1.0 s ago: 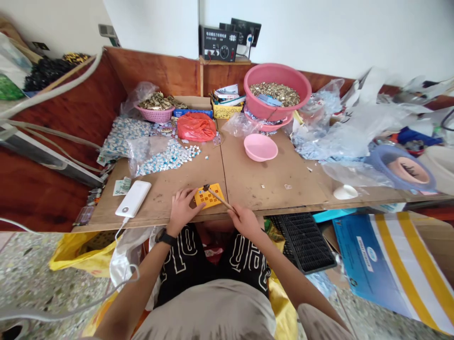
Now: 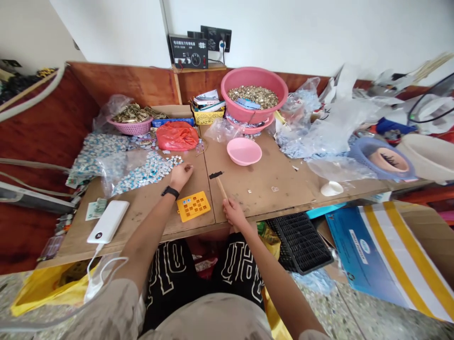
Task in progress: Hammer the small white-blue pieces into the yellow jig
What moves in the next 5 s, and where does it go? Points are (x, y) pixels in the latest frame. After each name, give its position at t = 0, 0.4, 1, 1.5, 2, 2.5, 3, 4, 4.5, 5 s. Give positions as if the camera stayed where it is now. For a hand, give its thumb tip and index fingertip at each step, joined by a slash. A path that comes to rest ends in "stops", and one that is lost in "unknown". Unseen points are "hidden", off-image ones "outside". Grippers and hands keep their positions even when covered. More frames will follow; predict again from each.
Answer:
small wooden-handled hammer: (221, 186) (221, 188) (219, 189) (213, 196) (221, 189) (223, 189) (223, 190) (224, 192) (200, 209) (216, 193)
left hand: (191, 169)/(192, 168) (194, 200)/(198, 200) (196, 198)/(195, 188) (180, 202)/(179, 196) (176, 171)/(178, 171) (185, 201)/(184, 199) (186, 207)/(186, 206) (185, 207)/(187, 205) (186, 219)/(177, 201) (169, 198)/(172, 195)
right hand: (223, 198)/(224, 206) (223, 199)/(224, 208) (221, 204)/(227, 211) (220, 212)/(224, 217) (223, 201)/(225, 208) (224, 202)/(225, 209) (224, 203)/(225, 210) (224, 204)/(226, 211) (213, 225)/(215, 227) (218, 209)/(221, 216)

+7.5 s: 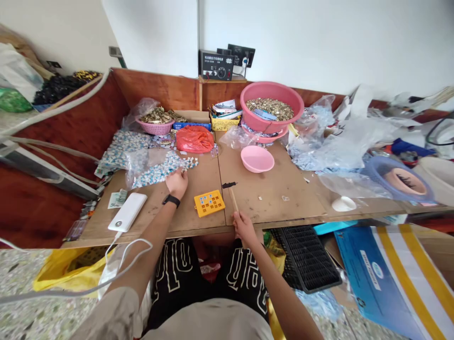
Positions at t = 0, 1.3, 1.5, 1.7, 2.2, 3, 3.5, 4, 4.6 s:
small wooden-handled hammer: (233, 197) (233, 197) (234, 197) (233, 197) (234, 197) (223, 207) (236, 191) (235, 189) (240, 190)
left hand: (185, 173)/(184, 172) (215, 199)/(218, 198) (214, 198)/(217, 199) (214, 199)/(215, 200) (213, 200)/(215, 200) (209, 209)/(204, 199) (191, 169)/(192, 168) (192, 165)/(192, 164) (208, 193)/(210, 194)
right hand: (233, 211)/(233, 218) (235, 211)/(233, 218) (235, 210)/(234, 218) (235, 211)/(233, 218) (236, 212)/(234, 219) (233, 222)/(233, 226) (236, 202)/(236, 210) stops

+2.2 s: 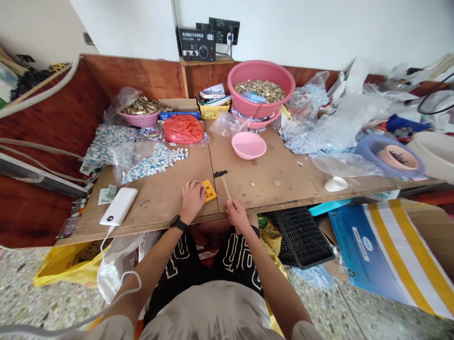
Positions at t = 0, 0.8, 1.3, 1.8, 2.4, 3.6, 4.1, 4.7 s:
small wooden-handled hammer: (225, 186) (214, 196) (227, 180) (226, 178) (231, 178) (223, 193) (229, 179) (230, 177)
left hand: (204, 190)/(206, 190) (201, 199)/(196, 190) (180, 161)/(182, 160) (182, 157)/(182, 156) (199, 184)/(201, 184) (198, 203)/(195, 194) (185, 170)/(188, 171) (185, 155)/(186, 155)
right hand: (227, 200)/(227, 207) (225, 210)/(226, 214) (227, 191)/(228, 199) (227, 189)/(229, 199) (229, 189)/(231, 197) (229, 209)/(231, 214) (228, 189)/(230, 197) (230, 187)/(230, 195)

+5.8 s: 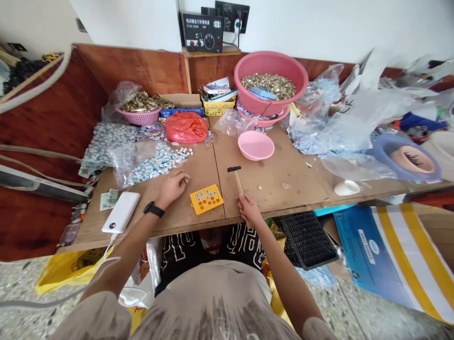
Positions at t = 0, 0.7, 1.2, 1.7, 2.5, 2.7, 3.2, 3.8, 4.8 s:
small wooden-handled hammer: (238, 181) (238, 182) (238, 182) (227, 208) (237, 180) (240, 178) (239, 177) (240, 178) (238, 184)
small white-blue piece: (187, 179) (201, 199) hidden hidden hidden hidden hidden hidden hidden
left hand: (185, 182)/(190, 180) (201, 201)/(204, 200) (205, 204)/(206, 208) (206, 204)/(207, 206) (197, 187)/(196, 181) (190, 159)/(192, 159) (193, 156)/(193, 158) (179, 189)/(181, 187) (200, 196)/(201, 196)
right hand: (238, 193)/(238, 200) (237, 193)/(238, 200) (238, 195)/(239, 202) (235, 226)/(239, 232) (237, 195)/(239, 201) (238, 189)/(239, 197) (239, 189)/(239, 197) (239, 191)/(239, 197) (238, 202)/(242, 209)

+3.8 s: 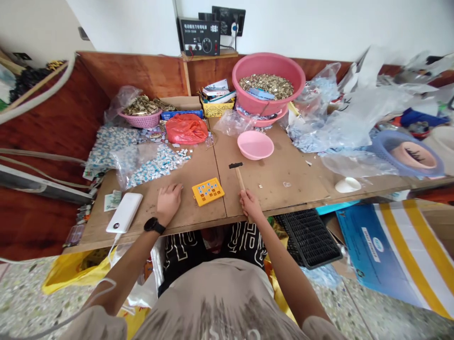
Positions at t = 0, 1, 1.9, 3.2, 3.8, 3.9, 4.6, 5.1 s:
small wooden-handled hammer: (240, 178) (238, 183) (221, 195) (232, 177) (233, 179) (234, 184) (230, 179) (236, 175)
left hand: (180, 189)/(182, 187) (201, 196)/(202, 196) (199, 197)/(197, 192) (200, 161)/(200, 162) (213, 185)/(212, 187) (214, 186)/(211, 184) (183, 161)/(185, 161) (191, 159)/(191, 161)
right hand: (239, 190)/(239, 196) (238, 201)/(243, 208) (227, 212)/(228, 215) (232, 188)/(232, 195) (235, 192)/(234, 200) (237, 199)/(239, 205) (235, 193)/(238, 202) (237, 187)/(237, 193)

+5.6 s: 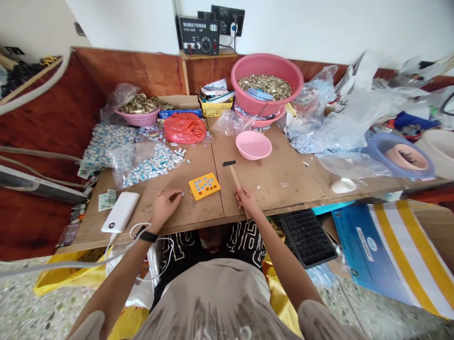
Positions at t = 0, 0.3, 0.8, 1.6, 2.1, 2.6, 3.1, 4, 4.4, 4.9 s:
small wooden-handled hammer: (234, 176) (237, 177) (241, 178) (227, 193) (228, 192) (226, 186) (234, 182) (246, 192) (227, 184) (228, 183)
small white-blue piece: (182, 195) (184, 194) (195, 194) hidden hidden hidden hidden hidden hidden hidden
left hand: (181, 195)/(184, 195) (183, 195)/(179, 192) (194, 197)/(195, 191) (202, 194)/(199, 185) (187, 188)/(188, 185) (188, 162)/(189, 163) (199, 172)/(197, 162) (205, 186)/(212, 177) (200, 189)/(199, 179) (180, 160)/(182, 160)
right hand: (236, 187)/(236, 194) (237, 188)/(237, 193) (240, 186)/(239, 192) (235, 209)/(235, 210) (234, 208)/(231, 208) (229, 202)/(227, 204) (235, 200)/(230, 201) (240, 210)/(235, 213) (231, 204)/(230, 204) unknown

